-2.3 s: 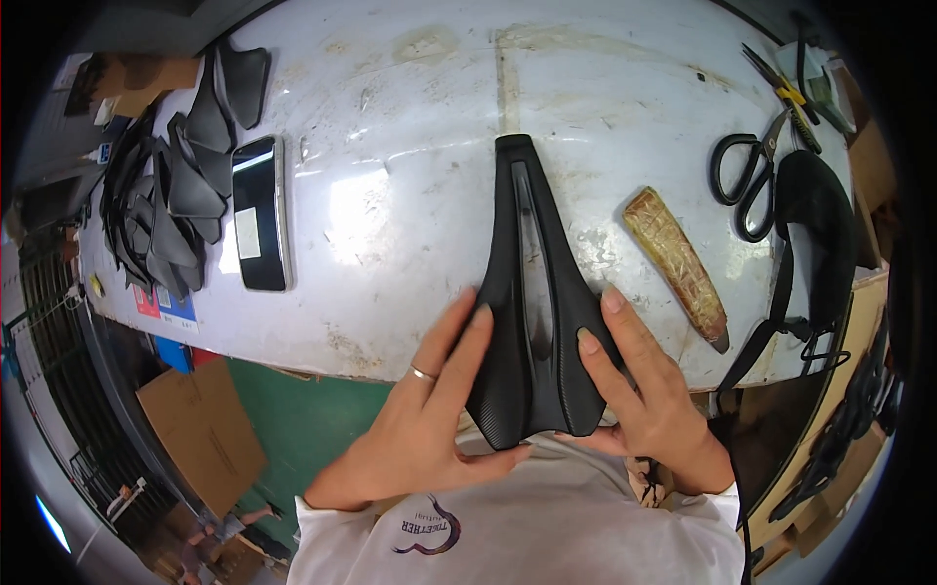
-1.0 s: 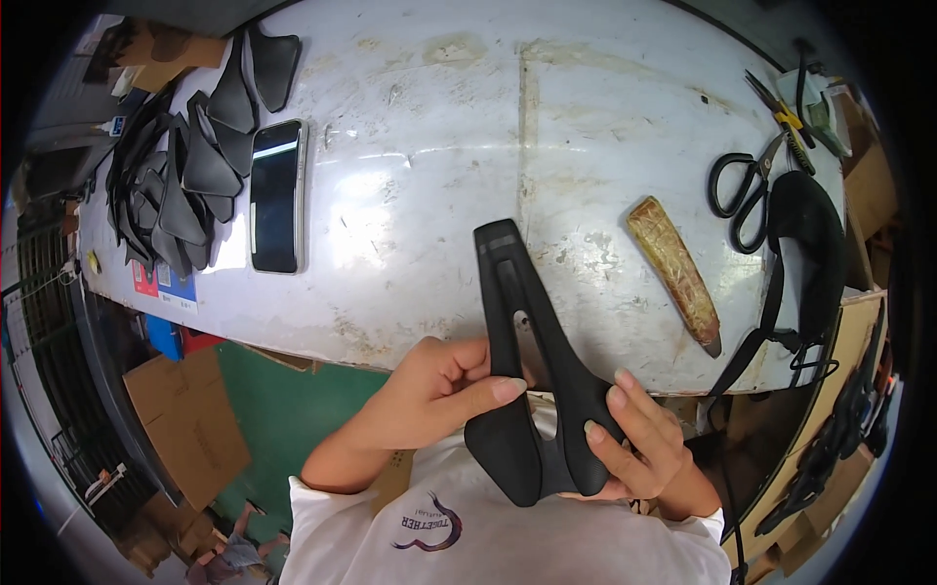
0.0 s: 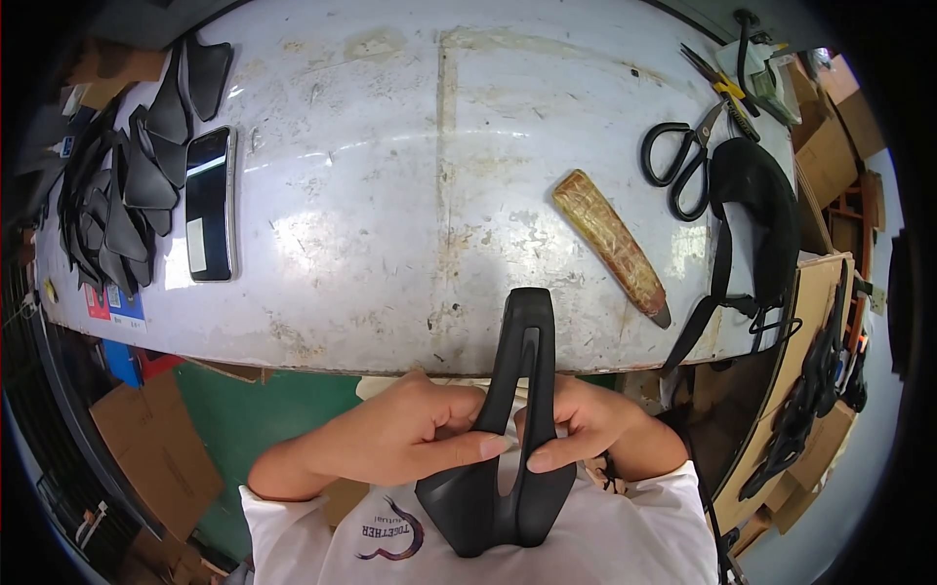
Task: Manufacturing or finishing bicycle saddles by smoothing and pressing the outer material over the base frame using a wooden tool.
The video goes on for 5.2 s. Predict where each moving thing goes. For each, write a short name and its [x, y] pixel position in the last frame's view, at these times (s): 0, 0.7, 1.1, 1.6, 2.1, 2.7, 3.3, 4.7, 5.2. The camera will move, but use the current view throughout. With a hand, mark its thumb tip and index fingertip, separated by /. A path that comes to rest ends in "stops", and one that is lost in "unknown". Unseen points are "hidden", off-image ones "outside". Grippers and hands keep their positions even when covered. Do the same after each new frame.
black bicycle saddle: [508, 439] [489, 372] [499, 402] [504, 385] [515, 402] [515, 407] [517, 406] [514, 405] [509, 409]
wooden smoothing tool: [612, 246] [612, 246] [612, 246] [612, 246] [688, 389] [687, 336] [694, 381] [609, 478] [643, 480]
left hand: [503, 445]/[483, 446] [444, 329]/[457, 297] [494, 384]/[490, 345] [531, 385]/[534, 297] [550, 375]/[551, 344] [537, 378]/[549, 355] [542, 380]/[551, 353] [520, 394]/[547, 346] [534, 385]/[548, 358]
right hand: [527, 468]/[513, 453] [589, 311]/[554, 268] [534, 352]/[519, 300] [598, 307]/[602, 253] [616, 406]/[634, 377] [614, 394]/[615, 410] [611, 449]/[617, 438] [598, 541]/[609, 509] [615, 549]/[625, 495]

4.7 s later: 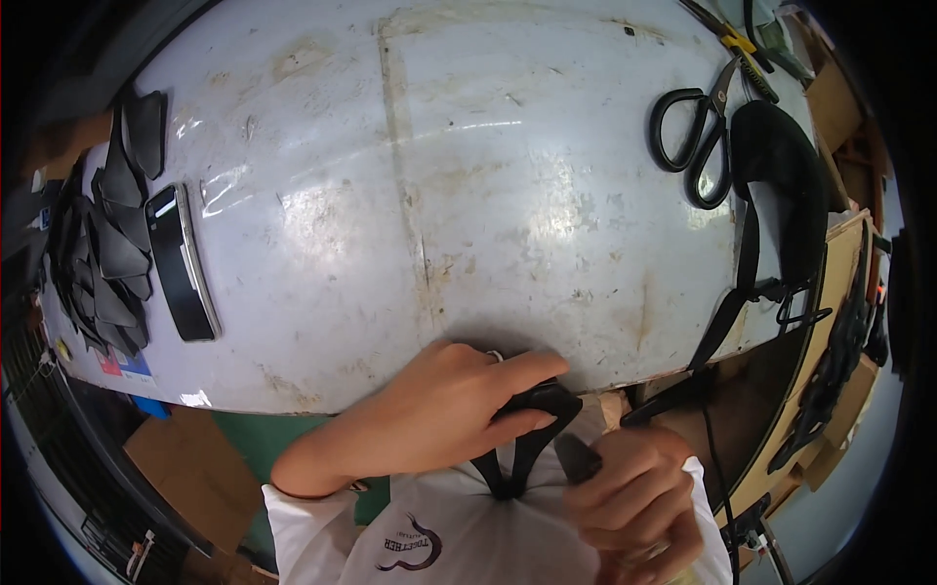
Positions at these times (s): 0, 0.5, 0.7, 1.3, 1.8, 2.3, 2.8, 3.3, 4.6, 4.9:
black bicycle saddle: [527, 436] [522, 439] [514, 454] [424, 438] [549, 426] [562, 432] [572, 428] [571, 430] [487, 406] [497, 421]
wooden smoothing tool: [622, 519] [645, 546] [657, 544] [686, 474] outside outside outside outside [641, 582] outside
left hand: [533, 422]/[560, 369] [547, 413]/[561, 382] [534, 422]/[540, 403] [379, 467]/[344, 432] [530, 470]/[528, 435] [532, 466]/[559, 425] [544, 465]/[565, 427] [540, 473]/[561, 438] [461, 461]/[426, 452] [487, 480]/[477, 424]
right hand: [608, 579]/[621, 546] outside/[636, 540] outside/[651, 536] [613, 440]/[641, 379] outside outside outside outside outside/[612, 579] outside

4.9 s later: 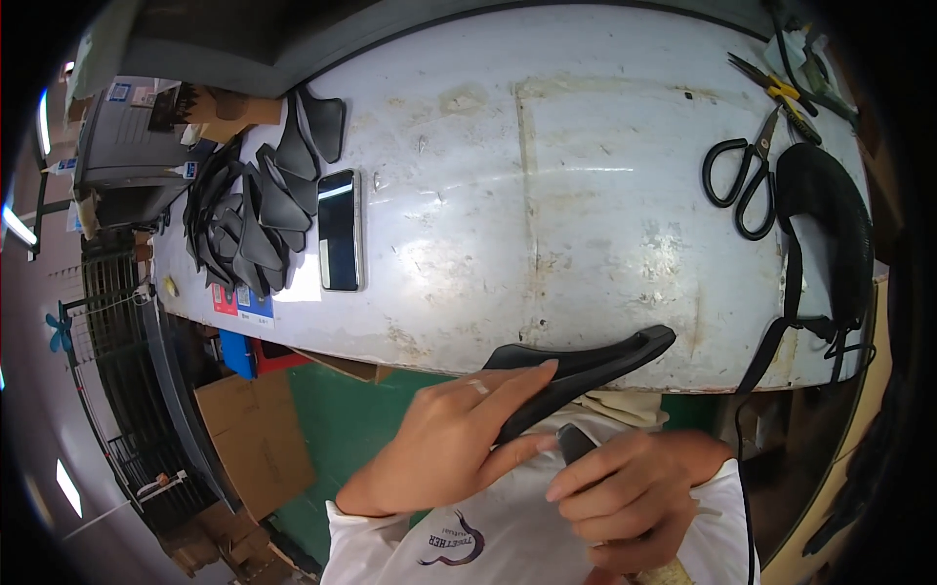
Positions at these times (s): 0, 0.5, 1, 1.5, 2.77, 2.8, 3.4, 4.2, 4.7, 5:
black bicycle saddle: [564, 376] [557, 376] [562, 372] [564, 369] [543, 365] [545, 365] [548, 367] [513, 397] [504, 404] [489, 390]
wooden smoothing tool: [622, 515] [596, 520] [611, 511] [603, 495] [667, 453] [670, 453] [677, 454] [681, 469] [634, 488] [634, 487]
left hand: [545, 428]/[548, 375] [538, 435]/[560, 381] [530, 434]/[559, 378] [523, 435]/[551, 378] [625, 366]/[582, 365] [631, 366]/[584, 366] [635, 364]/[587, 374] [588, 445]/[534, 412] [533, 448]/[471, 428] [514, 430]/[400, 348]
right hand: [579, 578]/[597, 547] [570, 571]/[585, 550] [579, 575]/[584, 547] [581, 566]/[580, 532] [627, 463]/[635, 450] [633, 460]/[641, 447] [641, 458]/[646, 443] [597, 449]/[600, 411] [547, 453]/[598, 411] [551, 452]/[607, 411]

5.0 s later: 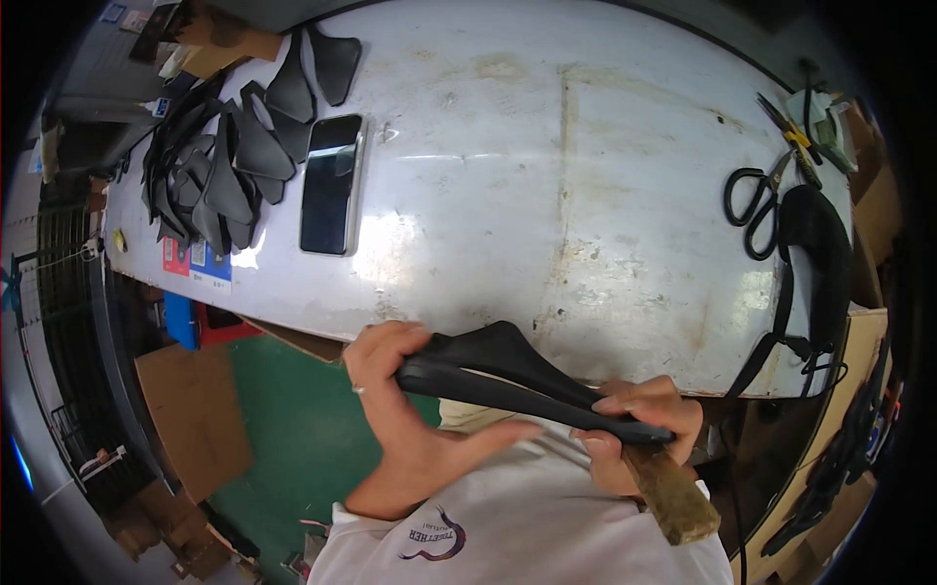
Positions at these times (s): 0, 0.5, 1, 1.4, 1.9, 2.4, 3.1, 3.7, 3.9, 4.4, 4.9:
black bicycle saddle: [512, 382] [518, 379] [575, 320] [595, 366] [591, 408] [592, 406] [588, 408] [597, 405] [594, 402] [601, 404] [615, 421]
wooden smoothing tool: [662, 483] [663, 513] [641, 436] [709, 510] [629, 480] [661, 457] [653, 478] [649, 489] [644, 485] [667, 494] [686, 485]
left hand: [532, 426]/[415, 326] [464, 323]/[436, 355] [549, 294]/[543, 238] [600, 348]/[597, 294] [588, 403]/[602, 365] [595, 400]/[600, 366] [582, 405]/[594, 369] [581, 396]/[588, 373] [578, 397]/[586, 367] [605, 401]/[602, 370] [613, 429]/[579, 409]
right hand: [570, 449]/[637, 408] [602, 460]/[637, 425] [596, 448]/[614, 440] [628, 513]/[647, 468] [565, 521]/[593, 486] [619, 509]/[623, 474] [593, 531]/[605, 503] [616, 560]/[617, 516] [597, 526]/[621, 491] [613, 568]/[646, 533] [651, 521]/[689, 485]

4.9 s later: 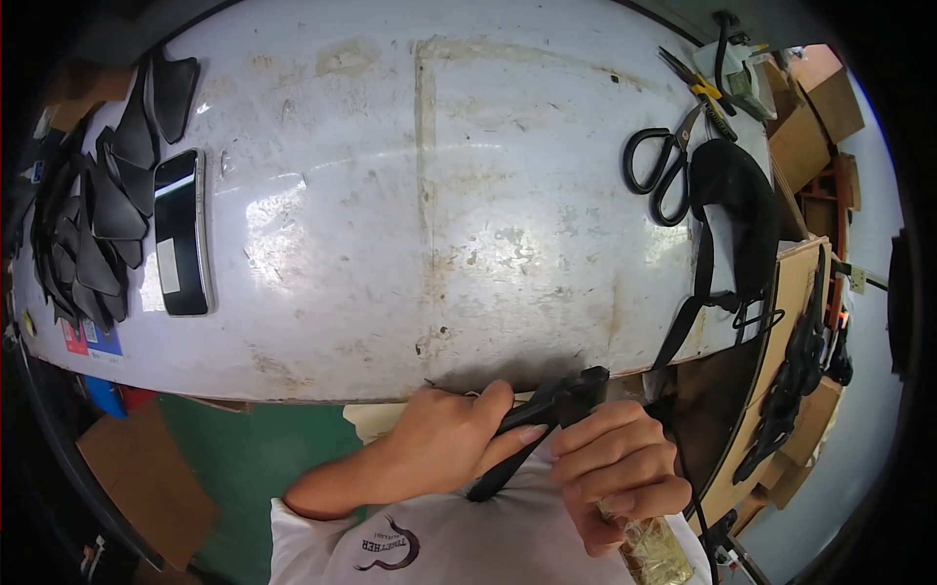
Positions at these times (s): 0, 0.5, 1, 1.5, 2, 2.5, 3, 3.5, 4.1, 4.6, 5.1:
black bicycle saddle: [533, 424] [545, 420] [553, 422] [555, 422] [559, 423] [561, 428] [564, 423] [560, 441] [547, 409] [562, 402] [540, 402]
wooden smoothing tool: [622, 497] [610, 521] [613, 536] [610, 538] [557, 549] [545, 551] [587, 544] [692, 458] [670, 451] [668, 456] [658, 520]
left hand: [533, 433]/[490, 419] [537, 459]/[510, 439] [536, 455]/[504, 440] [534, 460]/[499, 442] [526, 460]/[505, 444] [534, 458]/[516, 439] [537, 461]/[523, 437] [544, 478]/[519, 455] [532, 475]/[533, 404] [549, 460]/[570, 409] [551, 453]/[547, 392]
right hand: [592, 538]/[626, 498] [559, 520]/[581, 504] [592, 581]/[606, 544] [516, 546]/[545, 529] [526, 558]/[557, 533] [500, 542]/[533, 529] [531, 542]/[552, 535] [690, 485]/[676, 378] [570, 473]/[614, 400] [566, 470]/[606, 409] outside/[647, 548]

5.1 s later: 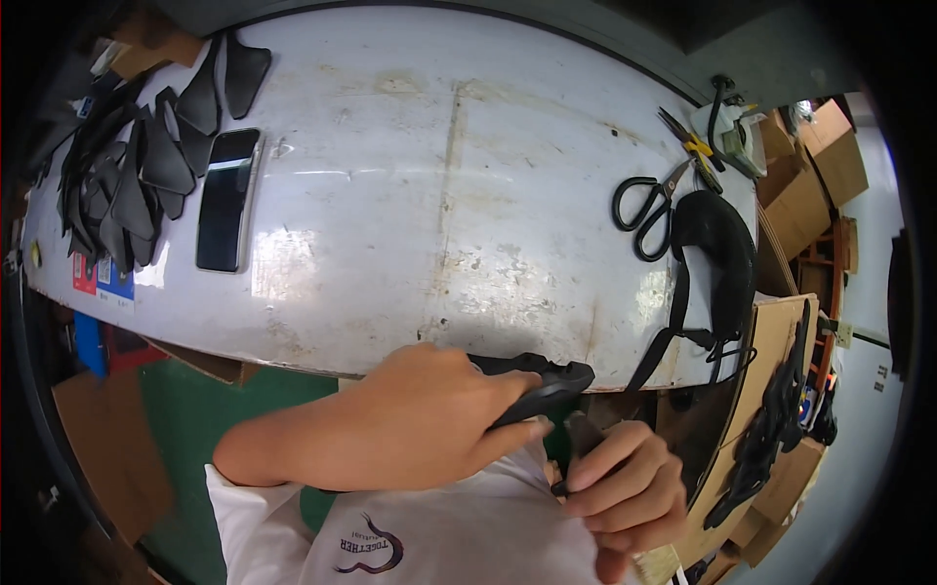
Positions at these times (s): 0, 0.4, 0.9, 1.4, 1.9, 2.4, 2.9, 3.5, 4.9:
black bicycle saddle: [520, 389] [518, 388] [517, 387] [511, 389] [482, 413] [539, 388] [570, 357] [550, 385] [433, 413]
wooden smoothing tool: [625, 505] [581, 509] [596, 506] [610, 479] [594, 499] [546, 530] [539, 535] [617, 467] [624, 489]
left hand: [526, 435]/[527, 384] [519, 438]/[539, 383] [519, 430]/[526, 387] [521, 422]/[517, 395] [402, 507]/[427, 440] [471, 479]/[490, 414] [514, 440]/[531, 373] [476, 471]/[514, 399] [467, 412]/[493, 370]
right hand: [618, 577]/[615, 535] [535, 576]/[559, 545] [553, 566]/[574, 525] [539, 538]/[562, 510] [549, 545]/[574, 518] [506, 572]/[524, 552] [506, 577]/[516, 558] [576, 508]/[599, 483] [634, 537]/[630, 501]

